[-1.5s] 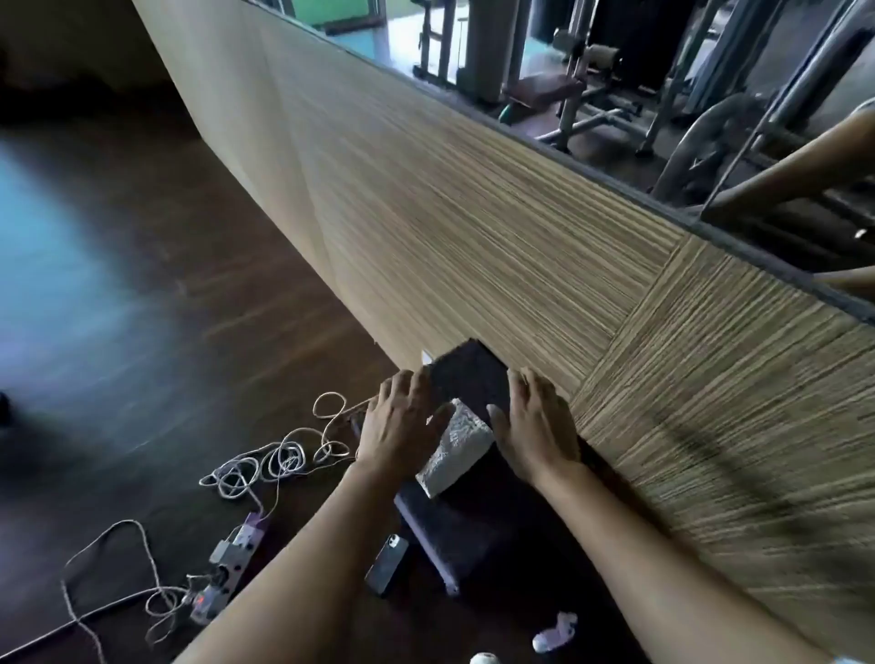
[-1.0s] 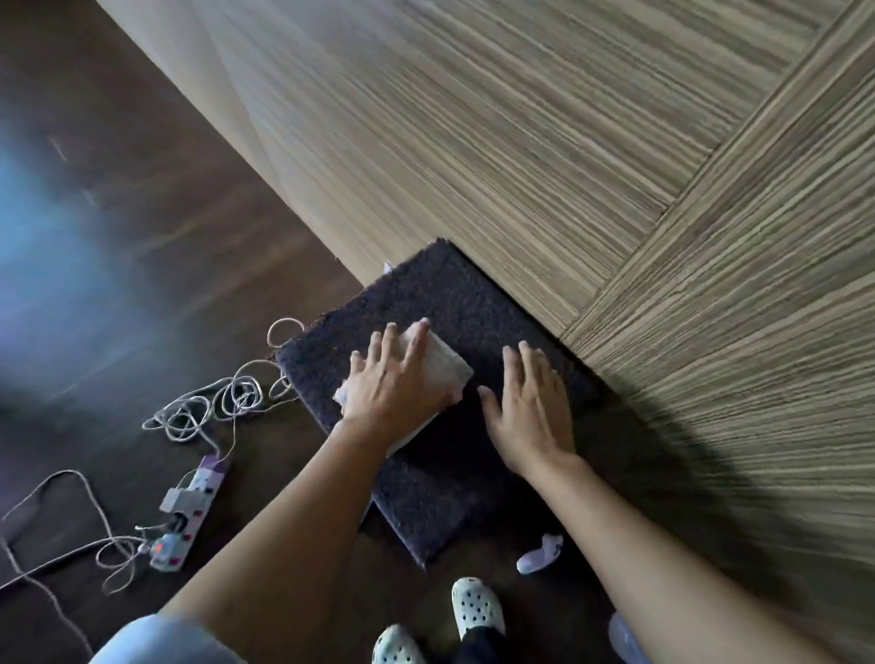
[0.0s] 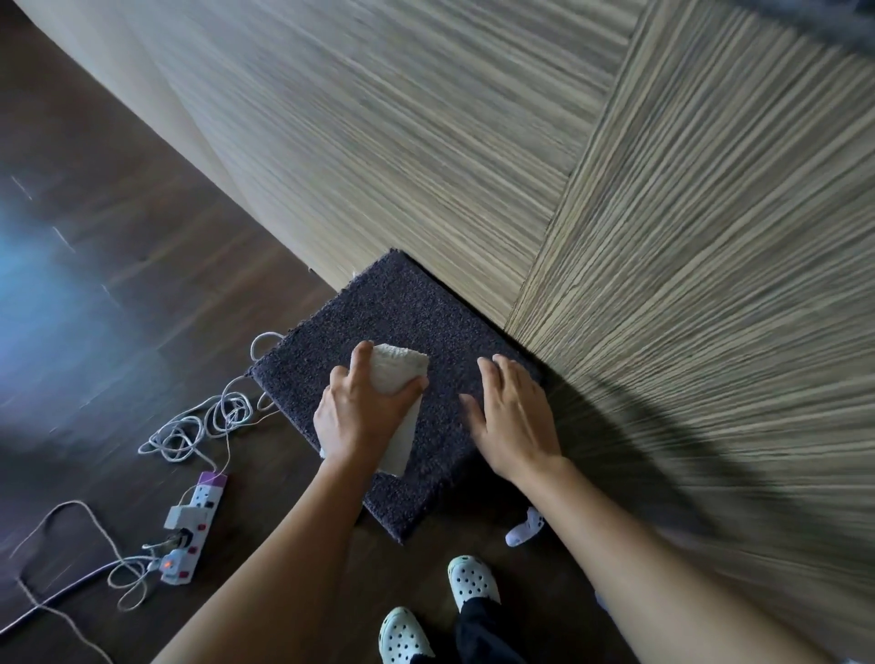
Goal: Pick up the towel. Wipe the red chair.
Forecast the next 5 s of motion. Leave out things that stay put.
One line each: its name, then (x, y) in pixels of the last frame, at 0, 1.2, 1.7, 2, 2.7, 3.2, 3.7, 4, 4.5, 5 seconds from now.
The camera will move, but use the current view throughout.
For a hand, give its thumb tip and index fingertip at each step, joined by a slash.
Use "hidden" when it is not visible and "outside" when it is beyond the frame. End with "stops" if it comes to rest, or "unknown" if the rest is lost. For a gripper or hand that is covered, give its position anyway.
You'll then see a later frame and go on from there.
white folded towel: (383, 408) outside hidden hidden hidden hidden hidden hidden hidden hidden
right hand: (462, 389)/(488, 356) outside unknown

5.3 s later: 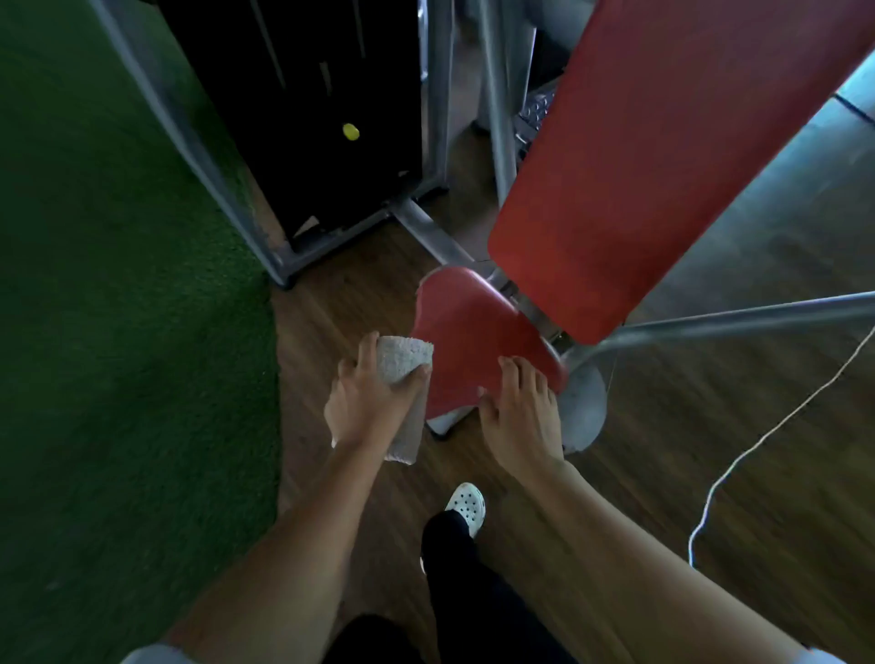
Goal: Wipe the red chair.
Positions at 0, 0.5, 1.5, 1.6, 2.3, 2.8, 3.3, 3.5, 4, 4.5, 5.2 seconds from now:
white folded towel: (394, 396) (446, 334) (442, 282) (453, 282) (439, 295) (421, 326) (402, 357) (424, 385) (461, 368) (479, 351) (490, 333)
left hand: (427, 360)/(373, 328) (473, 324)/(446, 289) (465, 279)/(463, 265) (481, 285)/(477, 270) (464, 295)/(463, 278) (446, 325)/(443, 307) (428, 351)/(422, 333) (447, 404)/(455, 380) (489, 382)/(494, 358) (505, 334)/(503, 314) (432, 337)/(429, 318)
right hand: (484, 389)/(505, 359) (493, 342)/(514, 321) (496, 342)/(522, 324) (496, 342)/(522, 323) (502, 347)/(525, 328) (504, 369)/(527, 348) (502, 377)/(527, 355) (505, 379)/(528, 355) (523, 387)/(544, 360) (526, 377)/(543, 357) (468, 330)/(484, 312)

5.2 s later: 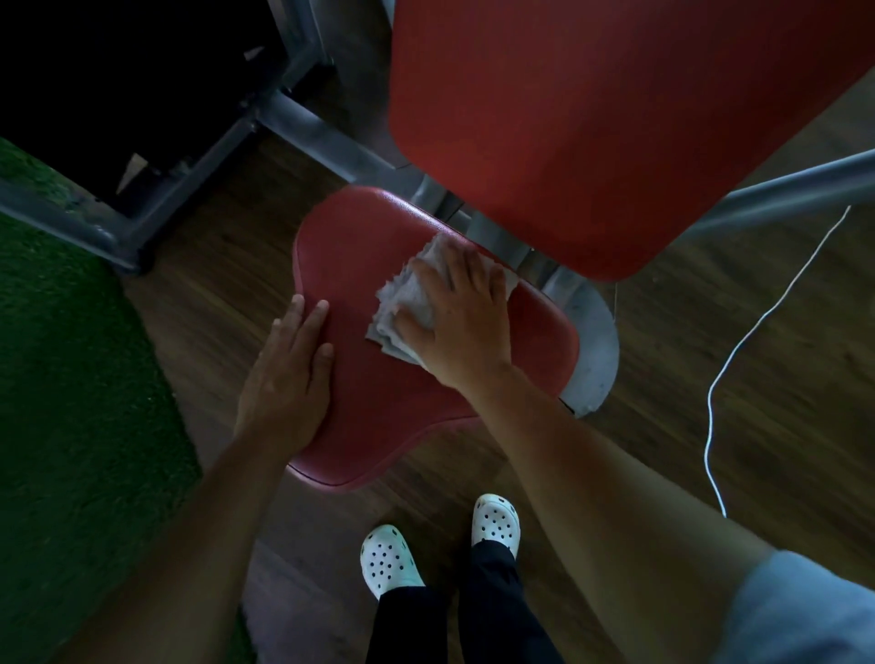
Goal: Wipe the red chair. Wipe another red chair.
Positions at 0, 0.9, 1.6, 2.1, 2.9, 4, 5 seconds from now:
white folded towel: (437, 301) (516, 348) (457, 327) (486, 366) outside hidden hidden
left hand: (330, 342)/(322, 300) (358, 338)/(323, 297) (356, 339)/(324, 295) (354, 357)/(324, 318) outside/(426, 455) unknown
right hand: (397, 309)/(418, 265) (455, 368)/(493, 307) (403, 380)/(424, 295) (439, 399)/(470, 349) outside/(740, 604) unknown

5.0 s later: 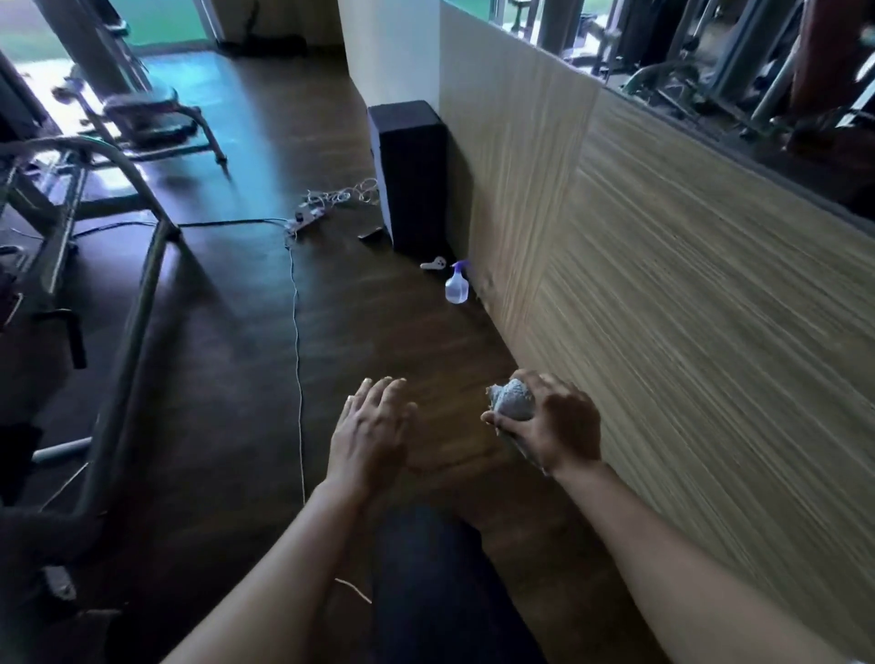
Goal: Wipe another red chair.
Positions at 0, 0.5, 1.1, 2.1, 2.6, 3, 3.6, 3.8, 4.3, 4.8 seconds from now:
white folded towel: (514, 403) (401, 259) (225, 188) outside outside outside outside outside outside outside
left hand: (413, 404)/(401, 380) (346, 256)/(338, 252) (175, 199)/(166, 208) outside outside outside outside outside outside outside
right hand: (483, 419)/(514, 383) (384, 272)/(401, 250) (215, 201)/(225, 185) outside outside outside outside outside outside outside

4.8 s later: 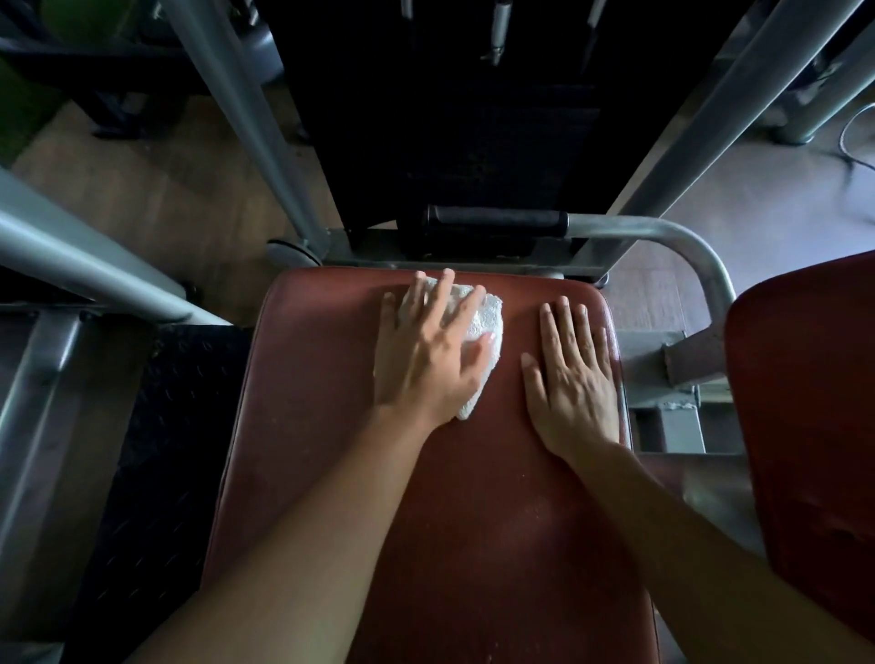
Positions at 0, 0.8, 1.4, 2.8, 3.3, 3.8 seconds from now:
white folded towel: (443, 342) (444, 307) (391, 383) (404, 479) (452, 419) (551, 488)
left hand: (481, 336)/(471, 296) (483, 314)/(490, 280) (429, 406)/(436, 358) (445, 491)/(456, 440) (498, 435)/(501, 389) (586, 537)/(614, 501)
right hand: (531, 352)/(552, 304) (531, 356)/(551, 306) (531, 353)/(553, 304) (552, 503)/(577, 443) (560, 586)/(604, 528) (564, 651)/(615, 595)

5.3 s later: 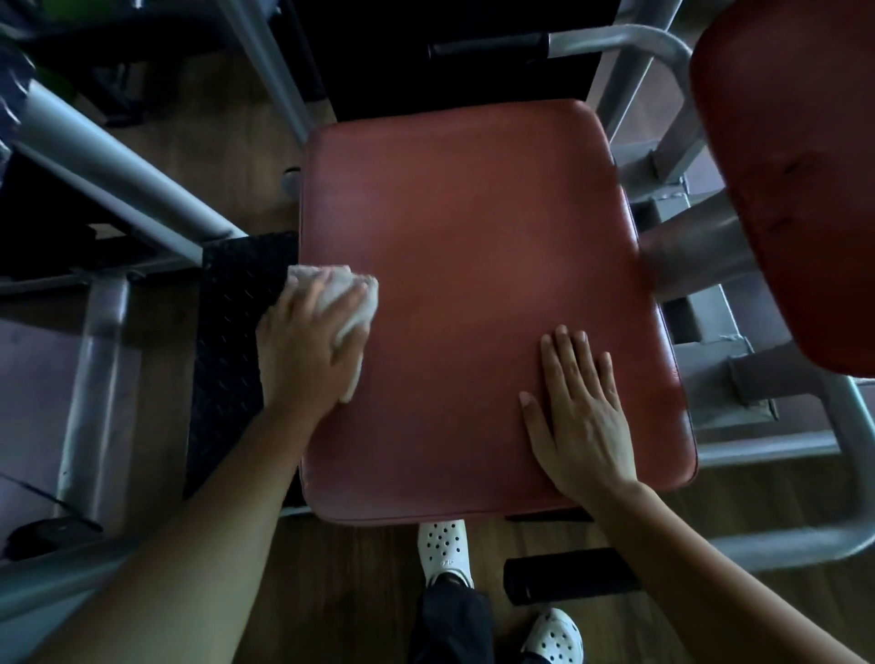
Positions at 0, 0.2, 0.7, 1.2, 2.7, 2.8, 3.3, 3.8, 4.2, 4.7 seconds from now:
white folded towel: (325, 329) (344, 427) (338, 461) (483, 386) (623, 369) (612, 400) (470, 426) (597, 376) (540, 400) (825, 573)
left hand: (362, 324)/(359, 287) (387, 439)/(382, 387) (386, 463)/(378, 413) (509, 376)/(509, 331) (380, 354)/(367, 306) (381, 354)/(368, 306) (374, 355)/(366, 304) (375, 354)/(367, 307) (401, 361)/(391, 331) (668, 435)/(608, 375)
right hand: (527, 389)/(551, 338) (531, 388)/(552, 337) (561, 389)/(584, 334) (588, 380)/(605, 331) (588, 372)/(605, 323) (574, 416)/(584, 359) (431, 474)/(431, 401) (529, 385)/(570, 330) (504, 387)/(543, 358) (739, 538)/(825, 483)

